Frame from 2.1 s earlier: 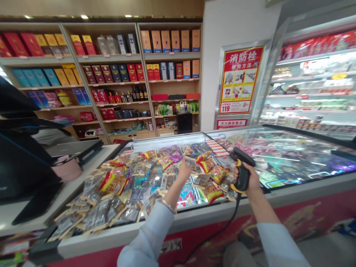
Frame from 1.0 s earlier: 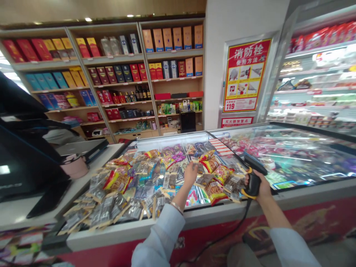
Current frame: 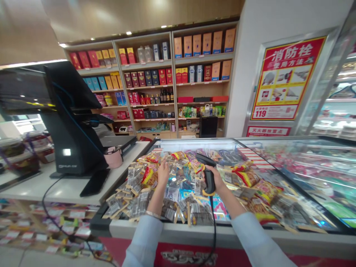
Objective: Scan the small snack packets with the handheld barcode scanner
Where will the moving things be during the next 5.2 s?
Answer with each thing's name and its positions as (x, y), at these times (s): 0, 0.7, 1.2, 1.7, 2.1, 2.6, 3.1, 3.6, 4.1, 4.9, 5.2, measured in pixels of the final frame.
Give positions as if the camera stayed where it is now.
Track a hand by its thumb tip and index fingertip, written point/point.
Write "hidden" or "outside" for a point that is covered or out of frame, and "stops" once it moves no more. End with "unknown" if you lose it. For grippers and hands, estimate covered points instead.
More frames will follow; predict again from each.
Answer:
black and yellow barcode scanner: (209, 173) (204, 176) (204, 177) (204, 179) (201, 182) (202, 183) (203, 183) (202, 183) (211, 179) (324, 196) (317, 201)
clear snack packet with white label: (166, 160) (168, 166) (167, 164) (166, 159) (169, 159) (169, 160) (170, 159) (169, 160) (170, 158) (234, 178) (234, 180)
left hand: (166, 163)/(167, 159) (172, 171)/(166, 163) (173, 172)/(173, 171) (166, 163)/(163, 156) (166, 163)/(167, 157) (166, 163)/(167, 158) (166, 163)/(167, 157) (166, 163)/(167, 158) (168, 162)/(171, 156) (231, 178)/(233, 168) (234, 184)/(233, 175)
right hand: (204, 165)/(205, 172) (201, 170)/(200, 176) (201, 169)/(200, 175) (199, 172)/(199, 177) (197, 175)/(196, 179) (197, 175)/(196, 180) (197, 175)/(197, 179) (197, 175)/(198, 180) (207, 171)/(206, 175) (323, 187)/(312, 188) (314, 192)/(307, 194)

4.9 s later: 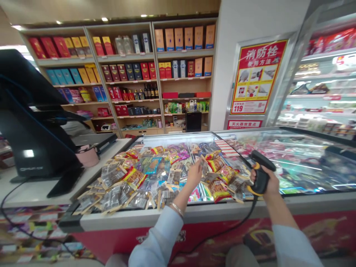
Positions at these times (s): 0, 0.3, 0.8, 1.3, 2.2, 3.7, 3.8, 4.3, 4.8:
black and yellow barcode scanner: (261, 173) (258, 177) (258, 179) (258, 177) (180, 172) (171, 172) stops
red and yellow snack packet: (134, 178) (134, 178) (134, 178) (134, 178) (136, 175) (145, 160) stops
left hand: (200, 167)/(202, 158) (203, 171)/(203, 164) (204, 172)/(203, 165) (202, 172)/(202, 164) (142, 176)/(130, 171) (148, 164)/(141, 153) stops
right hand: (261, 166)/(255, 168) (257, 171)/(253, 173) (255, 171)/(252, 173) (255, 173)/(253, 173) (176, 166)/(175, 168) (165, 174)/(170, 179) stops

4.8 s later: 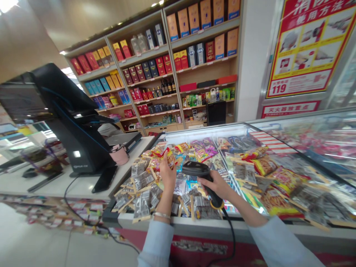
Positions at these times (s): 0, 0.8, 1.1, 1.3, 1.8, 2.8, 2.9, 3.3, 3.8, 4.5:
black and yellow barcode scanner: (203, 178) (203, 178) (203, 178) (204, 178) (206, 177) (210, 180) (211, 181) (211, 181) (211, 178) (323, 183)
red and yellow snack packet: (169, 159) (171, 157) (171, 157) (171, 157) (171, 157) (172, 157) (171, 158) (170, 158) (170, 157) (239, 164)
right hand: (197, 180)/(203, 187) (198, 180)/(204, 187) (198, 180)/(204, 187) (198, 179)/(204, 186) (200, 177)/(203, 183) (204, 174)/(203, 179) (205, 174)/(203, 179) (205, 174)/(203, 178) (206, 172)/(204, 175) (316, 168)/(306, 174)

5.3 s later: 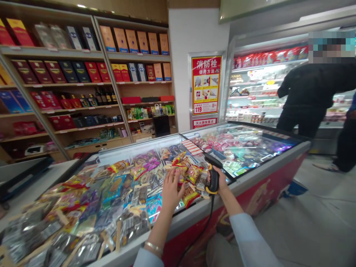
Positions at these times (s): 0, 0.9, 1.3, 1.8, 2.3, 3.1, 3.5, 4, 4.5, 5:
black and yellow barcode scanner: (214, 173) (188, 173) (174, 174) (134, 186) (130, 191) (130, 192) (130, 192) (130, 193) (128, 195) (126, 199)
red and yellow snack packet: hidden hidden hidden (65, 204) (74, 202) (100, 194) (105, 193) (91, 187) (69, 191) (63, 189)
left hand: (182, 183)/(181, 170) (165, 178)/(161, 165) (106, 192)/(99, 180) (72, 203)/(65, 195) (81, 201)/(72, 194) (93, 196)/(92, 188) (107, 202)/(103, 187) (92, 195)/(89, 184) (74, 197)/(67, 191) (72, 198)/(63, 193)

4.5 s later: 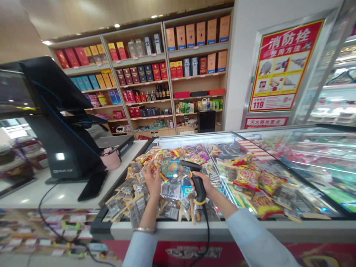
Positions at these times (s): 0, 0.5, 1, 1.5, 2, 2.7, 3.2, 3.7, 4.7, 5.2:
black and yellow barcode scanner: (196, 179) (196, 182) (202, 177) (280, 169) (315, 187) (313, 185) (304, 179) (228, 177) (215, 181) (214, 182)
red and yellow snack packet: (155, 161) (154, 159) (156, 157) (229, 155) (253, 163) (248, 160) (245, 173) stops
clear packet of dark snacks: hidden hidden hidden hidden hidden hidden (205, 184) (198, 182) (177, 166) (177, 163)
left hand: (158, 166)/(153, 161) (159, 167)/(153, 161) (164, 166)/(159, 158) (233, 162)/(230, 152) (265, 170)/(262, 160) (258, 169)/(258, 160) (233, 164)/(230, 156) (207, 185)/(192, 171) (182, 170)/(169, 157) (181, 168)/(171, 155)
right hand: (193, 172)/(191, 177) (192, 174)/(189, 179) (199, 168)/(197, 174) (276, 160)/(273, 168) (318, 179)/(307, 181) (315, 176)/(306, 179) (303, 172)/(296, 175) (225, 171)/(222, 173) (211, 173)/(209, 177) (210, 174)/(209, 180)

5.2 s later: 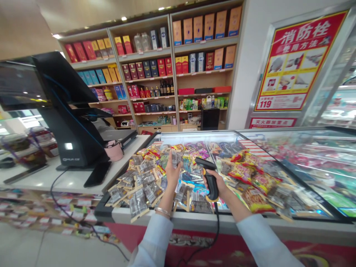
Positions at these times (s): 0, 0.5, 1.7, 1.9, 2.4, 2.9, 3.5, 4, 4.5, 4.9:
black and yellow barcode scanner: (210, 177) (212, 176) (327, 186) (328, 191) (322, 190) (323, 190) (323, 190) (322, 190) (303, 183) (245, 169)
clear packet of dark snacks: (175, 158) (180, 157) (242, 154) (241, 157) (242, 159) (239, 159) (240, 160) (239, 159) hidden hidden
left hand: (179, 163)/(170, 150) (181, 164)/(178, 152) (242, 160)/(236, 149) (240, 161)/(233, 153) (240, 158)/(235, 155) (236, 158)/(234, 157) (236, 160)/(235, 156) (235, 159)/(234, 155) (219, 154)/(218, 149) (183, 156)/(183, 151)
right hand: (206, 170)/(205, 175) (208, 169)/(205, 173) (327, 176)/(316, 178) (330, 182)/(321, 184) (321, 181)/(314, 184) (322, 181)/(314, 184) (324, 182)/(316, 185) (323, 182)/(316, 185) (305, 173)/(298, 178) (244, 161)/(240, 167)

